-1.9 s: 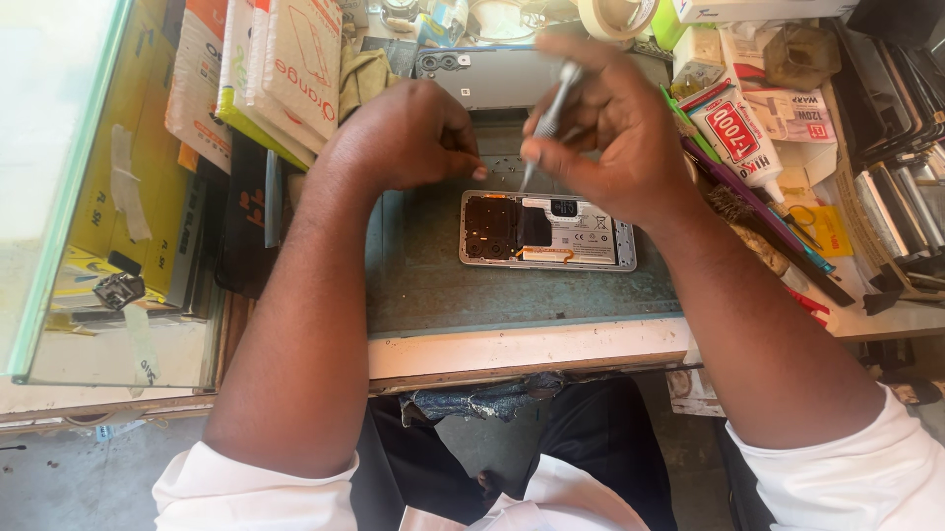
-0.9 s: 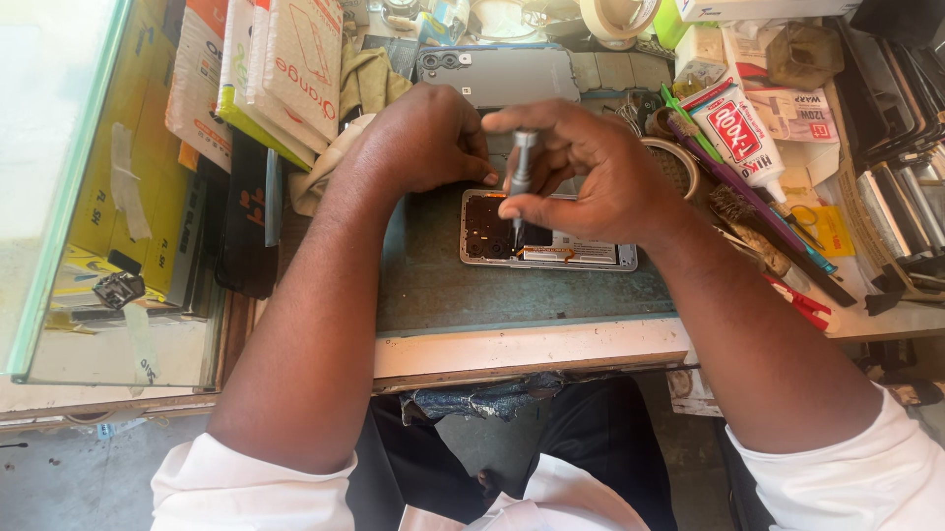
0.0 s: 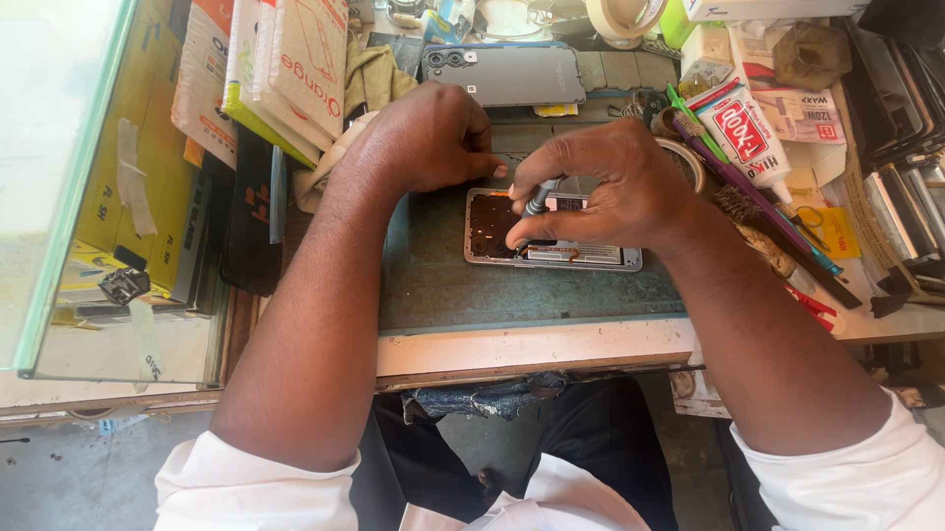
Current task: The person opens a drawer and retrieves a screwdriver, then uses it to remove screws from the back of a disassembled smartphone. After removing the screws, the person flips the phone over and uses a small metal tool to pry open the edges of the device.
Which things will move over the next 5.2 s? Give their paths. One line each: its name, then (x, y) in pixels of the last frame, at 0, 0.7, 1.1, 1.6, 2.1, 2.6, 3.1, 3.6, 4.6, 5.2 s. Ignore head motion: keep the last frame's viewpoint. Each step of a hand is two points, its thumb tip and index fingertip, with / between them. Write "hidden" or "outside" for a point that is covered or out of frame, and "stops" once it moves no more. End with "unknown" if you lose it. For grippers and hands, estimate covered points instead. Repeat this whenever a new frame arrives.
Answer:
left hand: (494, 170)/(472, 156) (462, 154)/(467, 146) (469, 153)/(466, 143) (471, 156)/(467, 147) (470, 155)/(465, 143) (472, 153)/(468, 144) (470, 157)/(467, 143) (478, 161)/(474, 150) (483, 158)/(477, 148) (473, 162)/(479, 148)
right hand: (519, 246)/(527, 198) (526, 236)/(476, 199) (518, 223)/(468, 171) (526, 217)/(474, 168) (525, 211)/(474, 167) (529, 212)/(477, 168) (528, 214)/(478, 158) (529, 224)/(474, 146) (526, 216)/(480, 142) (537, 222)/(476, 146)

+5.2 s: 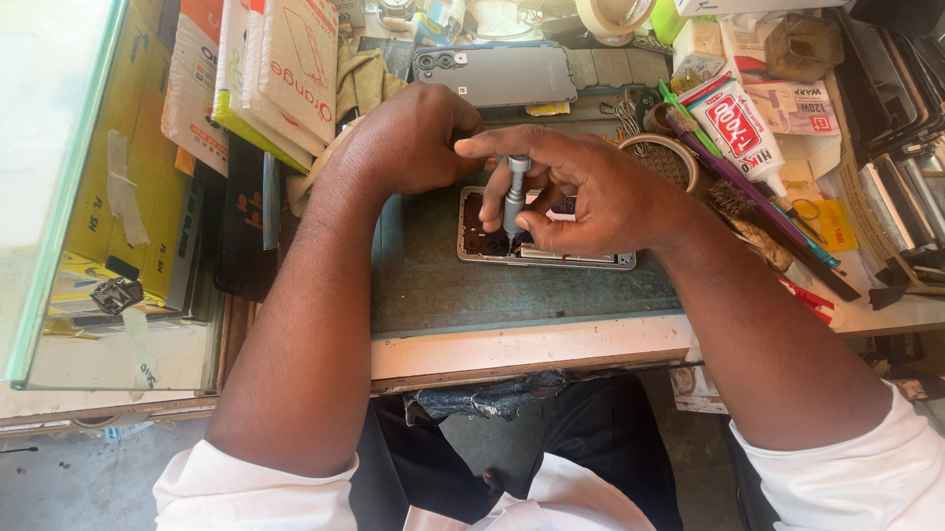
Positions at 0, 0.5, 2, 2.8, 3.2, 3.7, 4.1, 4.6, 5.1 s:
gray precision screwdriver: (515, 199) (514, 211) (584, 79) (645, 114) (640, 117) hidden hidden hidden hidden
left hand: (468, 163)/(473, 149) (472, 160)/(474, 151) (502, 162)/(501, 151) (484, 154)/(486, 141) (481, 155)/(483, 144) (481, 153)/(483, 142) (479, 145)/(477, 134) (500, 159)/(470, 160) (483, 191)/(479, 175)
right hand: (531, 222)/(467, 147) (506, 250)/(463, 182) (569, 84)/outside (632, 154)/(626, 99) (632, 149)/(635, 83) (608, 147)/(619, 97) (566, 272)/(566, 194) (553, 203)/(543, 183) (582, 142)/(561, 152)

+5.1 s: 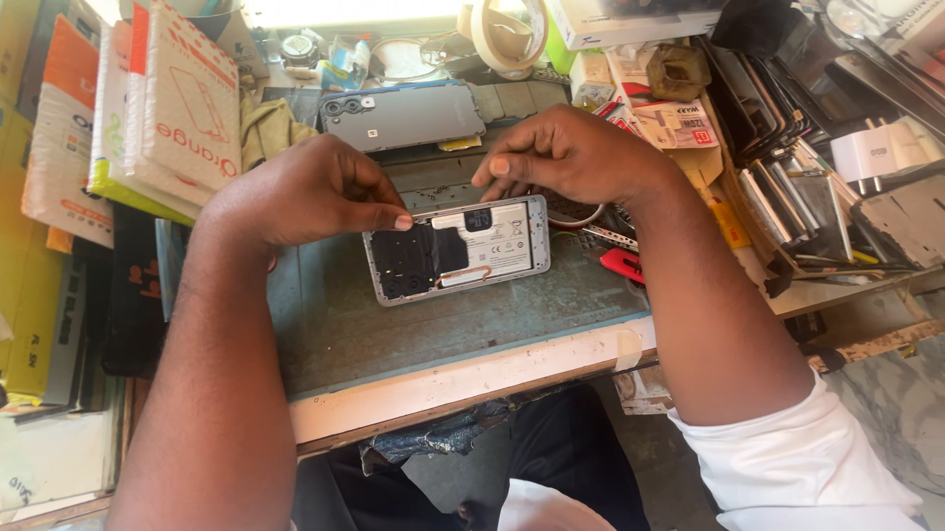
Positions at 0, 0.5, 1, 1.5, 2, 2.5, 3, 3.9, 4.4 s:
gray precision screwdriver: hidden hidden (551, 162) (524, 119) (519, 193) (512, 200) (521, 207) (506, 220) (502, 219)
smartphone with back cover removed: (458, 249) (442, 258) (434, 271) (417, 271) stops
left hand: (403, 229)/(399, 212) (416, 238)/(406, 218) (409, 254)/(397, 233) (376, 248)/(348, 237) (386, 251)/(351, 243) stops
right hand: (492, 172)/(475, 182) (509, 188)/(493, 185) (558, 198)/(566, 161) (521, 147)/(522, 22) (516, 214)/(496, 145) (503, 228)/(483, 166) (500, 239)/(495, 181) (503, 243)/(468, 202) (522, 224)/(468, 178)

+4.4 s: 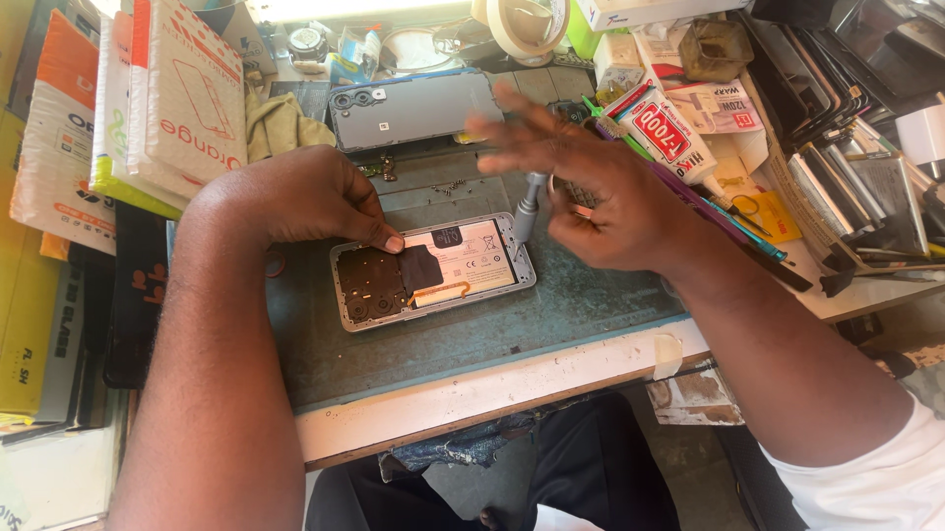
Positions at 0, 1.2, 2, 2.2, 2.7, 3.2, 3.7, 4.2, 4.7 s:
gray precision screwdriver: (526, 214) (526, 198) (530, 135) (519, 143) (537, 124) (597, 79) (582, 140) (584, 175) (584, 175)
smartphone with back cover removed: (433, 271) (432, 272) (436, 269) (437, 268) (438, 268) (437, 267) (435, 267) (433, 261) (455, 244)
left hand: (401, 250)/(370, 239) (399, 251)/(372, 236) (402, 252)/(382, 237) (406, 252)/(384, 235) (408, 251)/(383, 234) (417, 256)/(392, 234) (417, 256)/(391, 235) (416, 257)/(389, 232) (431, 243)/(413, 214)
right hand: (547, 220)/(488, 170) (520, 222)/(488, 145) (517, 140)/(531, 115) (503, 158)/(518, 131) (519, 138)/(524, 121) (564, 97)/(577, 98) (577, 156)/(595, 136) (591, 129)/(602, 113) (547, 271)/(539, 251)

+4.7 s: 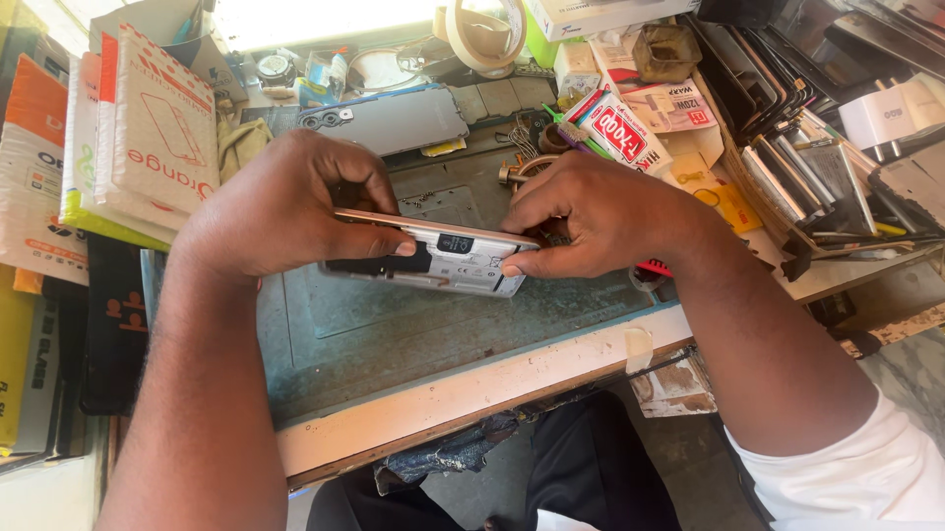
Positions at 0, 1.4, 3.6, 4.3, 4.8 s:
smartphone with back cover removed: (428, 254) (445, 192) (453, 127) stops
small thin metal pin tool: hidden hidden hidden (583, 278) (554, 314)
left hand: (403, 254)/(385, 227) (445, 256)/(452, 143) (448, 196)/(420, 65) (439, 197)/(421, 72) (436, 198)/(413, 68)
right hand: (520, 274)/(512, 255) (647, 194)/(671, 161) unknown

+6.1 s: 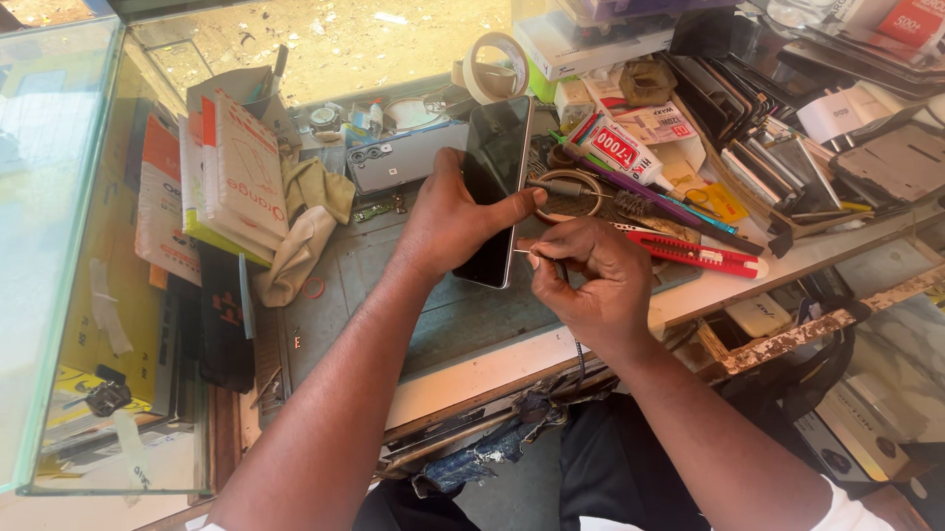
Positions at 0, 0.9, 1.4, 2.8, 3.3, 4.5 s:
smartphone with back cover removed: (495, 189) (495, 195) (491, 197) (462, 144) (463, 149) (389, 129)
small thin metal pin tool: (532, 252) (529, 255) (527, 252) (509, 199) (495, 221) (484, 198)
left hand: (538, 200)/(470, 177) (543, 206)/(463, 173) (539, 203)/(458, 174) (517, 165)/(421, 123) (512, 166)/(418, 122) (440, 131)/(357, 108)
right hand: (538, 258)/(544, 248) (532, 258)/(535, 249) (532, 252)/(532, 239) (497, 230)/(504, 230) (499, 222)/(497, 223) (494, 201)/(501, 194)

